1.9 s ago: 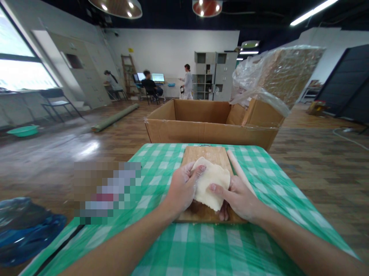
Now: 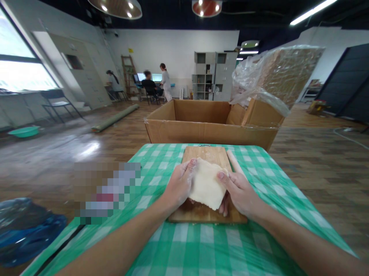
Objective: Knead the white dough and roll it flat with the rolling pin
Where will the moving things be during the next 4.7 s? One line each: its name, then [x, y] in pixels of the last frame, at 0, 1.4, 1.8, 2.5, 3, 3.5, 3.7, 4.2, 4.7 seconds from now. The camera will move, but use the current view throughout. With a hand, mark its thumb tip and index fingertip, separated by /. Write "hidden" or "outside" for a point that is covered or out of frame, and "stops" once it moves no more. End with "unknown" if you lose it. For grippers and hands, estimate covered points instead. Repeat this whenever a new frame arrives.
white dough sheet: [208, 184] [219, 210] [212, 194] [211, 198] [211, 189] [212, 208] [213, 206] stops
left hand: [199, 160]/[206, 170] [219, 181]/[220, 192] [209, 171]/[209, 183] [210, 170]/[204, 182] [209, 169]/[207, 176] [216, 178]/[208, 189] [214, 174]/[204, 185] [212, 175]/[205, 186] [214, 174]/[211, 189]
right hand: [218, 173]/[216, 191] [222, 172]/[209, 182] [216, 177]/[210, 188] [214, 178]/[219, 187] [215, 176]/[214, 189] [210, 188]/[212, 200] [212, 184]/[212, 197] [210, 185]/[214, 193] [212, 180]/[213, 197]

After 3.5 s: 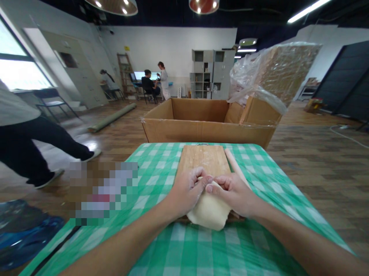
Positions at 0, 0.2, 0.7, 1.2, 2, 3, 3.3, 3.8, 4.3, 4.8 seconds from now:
left hand: [214, 177]/[205, 188] [211, 172]/[202, 183] [209, 174]/[202, 185] [211, 173]/[209, 188] [211, 173]/[211, 186] [217, 182]/[209, 192] [215, 180]/[207, 189] [215, 178]/[212, 180] stops
right hand: [207, 187]/[210, 199] [210, 183]/[210, 196] [207, 184]/[211, 192] [210, 178]/[211, 196] [216, 172]/[215, 189] [220, 175]/[228, 189] [218, 175]/[220, 182] [214, 174]/[213, 173] [212, 175]/[212, 174] [211, 178]/[211, 178]

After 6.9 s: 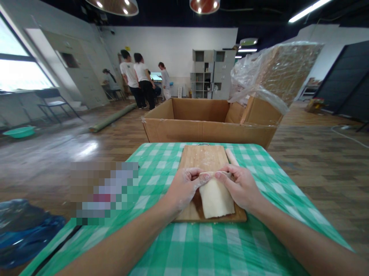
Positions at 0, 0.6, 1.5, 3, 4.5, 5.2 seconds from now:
white dough sheet: [216, 196] [218, 186] [208, 181] [210, 175] [206, 177] [206, 177]
wooden rolling pin: [233, 161] [233, 161] [233, 161] [233, 161] [233, 161] [247, 174]
left hand: [213, 176]/[211, 182] [213, 174]/[213, 176] [205, 166]/[205, 170] [208, 176]/[196, 192] [191, 162]/[194, 162] [187, 158]/[189, 167]
right hand: [216, 174]/[217, 181] [221, 168]/[220, 174] [212, 182]/[211, 173] [219, 167]/[220, 160] [231, 154]/[228, 163] [240, 167]/[247, 175]

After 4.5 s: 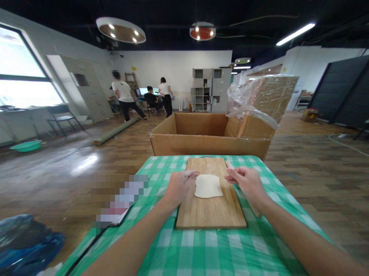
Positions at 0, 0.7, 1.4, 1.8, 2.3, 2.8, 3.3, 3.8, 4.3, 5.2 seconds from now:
wooden rolling pin: [247, 195] [246, 183] [209, 180] [209, 175] [209, 178] [207, 177] [206, 176] [207, 179] [205, 173] [205, 177]
left hand: [196, 174]/[199, 174] [193, 171]/[195, 178] [201, 180]/[198, 176] [201, 169]/[201, 169] [200, 180]/[198, 172] [197, 177]/[196, 171] [198, 171]/[196, 166] [199, 181]/[190, 173] [196, 166]/[197, 167] [198, 175]/[196, 173]
right hand: [230, 167]/[228, 174] [240, 177]/[246, 185] [221, 178]/[222, 177] [219, 170]/[217, 169] [217, 174]/[217, 167] [214, 171]/[216, 168] [214, 172]/[214, 168] [218, 180]/[214, 171] [213, 167]/[213, 169] [213, 178]/[210, 172]

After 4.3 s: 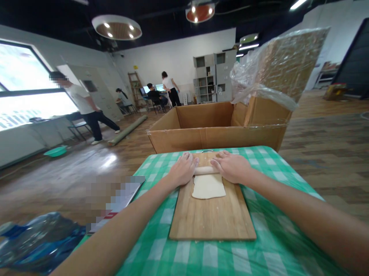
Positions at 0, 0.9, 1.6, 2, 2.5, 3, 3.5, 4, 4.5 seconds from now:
wooden rolling pin: [205, 170] [204, 176] [204, 172] [207, 177] [207, 167] [207, 176] [206, 175] [205, 167] [205, 179]
left hand: [195, 162]/[198, 163] [196, 173]/[195, 171] [198, 169]/[199, 165] [201, 179]/[199, 169] [201, 164]/[201, 159] [200, 176]/[198, 165] [204, 178]/[197, 166] [199, 159]/[201, 157] [202, 188]/[195, 170]
right hand: [213, 163]/[215, 164] [213, 177]/[211, 168] [211, 168]/[214, 164] [214, 188]/[218, 171] [210, 162]/[213, 157] [210, 183]/[217, 162] [211, 175]/[213, 165] [209, 161]/[210, 158] [211, 201]/[216, 172]

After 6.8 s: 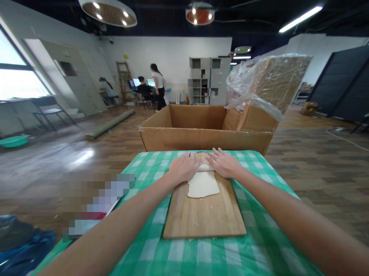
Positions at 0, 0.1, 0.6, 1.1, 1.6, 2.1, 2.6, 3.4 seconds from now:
wooden rolling pin: [204, 168] [204, 169] [203, 175] [203, 167] [203, 175] [202, 174] [202, 172] [200, 177]
left hand: [201, 162]/[196, 157] [202, 164]/[196, 157] [206, 187]/[198, 166] [201, 167]/[194, 164] [204, 186]/[199, 171] [196, 166]/[196, 158] [199, 161]/[198, 155] [193, 179]/[191, 169]
right hand: [209, 163]/[206, 159] [209, 166]/[208, 159] [212, 174]/[212, 162] [205, 158]/[203, 155] [213, 176]/[211, 165] [210, 176]/[210, 167] [209, 172]/[211, 163] [208, 189]/[205, 170]

